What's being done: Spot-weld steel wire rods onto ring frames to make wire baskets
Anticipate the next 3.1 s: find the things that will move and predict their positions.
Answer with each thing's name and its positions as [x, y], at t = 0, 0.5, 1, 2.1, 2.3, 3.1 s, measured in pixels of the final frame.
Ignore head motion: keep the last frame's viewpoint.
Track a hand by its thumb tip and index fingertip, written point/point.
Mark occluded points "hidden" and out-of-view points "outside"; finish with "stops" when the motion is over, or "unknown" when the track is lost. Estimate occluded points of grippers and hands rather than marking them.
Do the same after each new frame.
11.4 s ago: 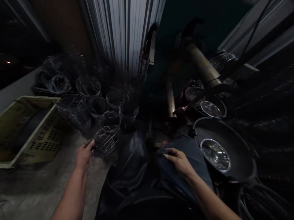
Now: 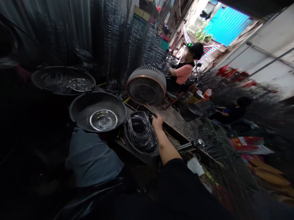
bent steel wire rod: [150, 111] [113, 132] outside outside outside outside
right hand: [152, 117]/[152, 113] [113, 113]/[110, 107] [21, 113]/[19, 111] outside outside outside

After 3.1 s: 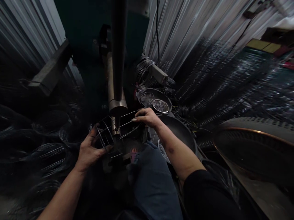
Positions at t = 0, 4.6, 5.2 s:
round wire basket frame: [108, 141] [103, 170] [107, 171]
bent steel wire rod: [128, 123] [131, 162] [129, 155]
left hand: [112, 145]/[98, 124] [100, 189]/[96, 182] unknown
right hand: [132, 121]/[135, 119] [138, 149]/[140, 149] [138, 148]/[139, 147]

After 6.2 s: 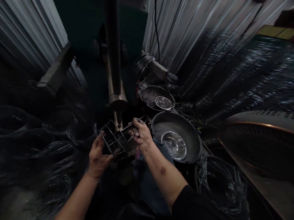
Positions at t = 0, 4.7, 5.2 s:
round wire basket frame: [114, 140] [109, 137] [120, 194]
bent steel wire rod: [127, 127] [129, 116] [121, 162]
left hand: [117, 149]/[102, 132] [117, 144]/[96, 129] outside/[113, 194]
right hand: [132, 117]/[135, 121] [124, 119]/[129, 121] [126, 172]/[126, 164]

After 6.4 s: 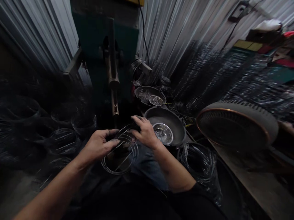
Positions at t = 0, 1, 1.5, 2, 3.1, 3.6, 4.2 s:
round wire basket frame: [119, 155] [118, 162] [118, 163] [119, 163] [122, 156] [121, 157] [122, 152]
bent steel wire rod: [125, 129] [116, 113] [116, 115] [116, 114] [116, 107] stops
left hand: [121, 138]/[122, 132] [110, 115]/[111, 117] [111, 116]/[112, 118] [110, 115]/[112, 117] [110, 109]/[114, 109] [111, 109]/[114, 109] [106, 110]/[108, 108]
right hand: [131, 131]/[127, 121] [119, 114]/[119, 113] [118, 115]/[118, 114] [119, 114]/[119, 115] [122, 108]/[118, 108] [122, 107]/[118, 108] [121, 109]/[123, 106]

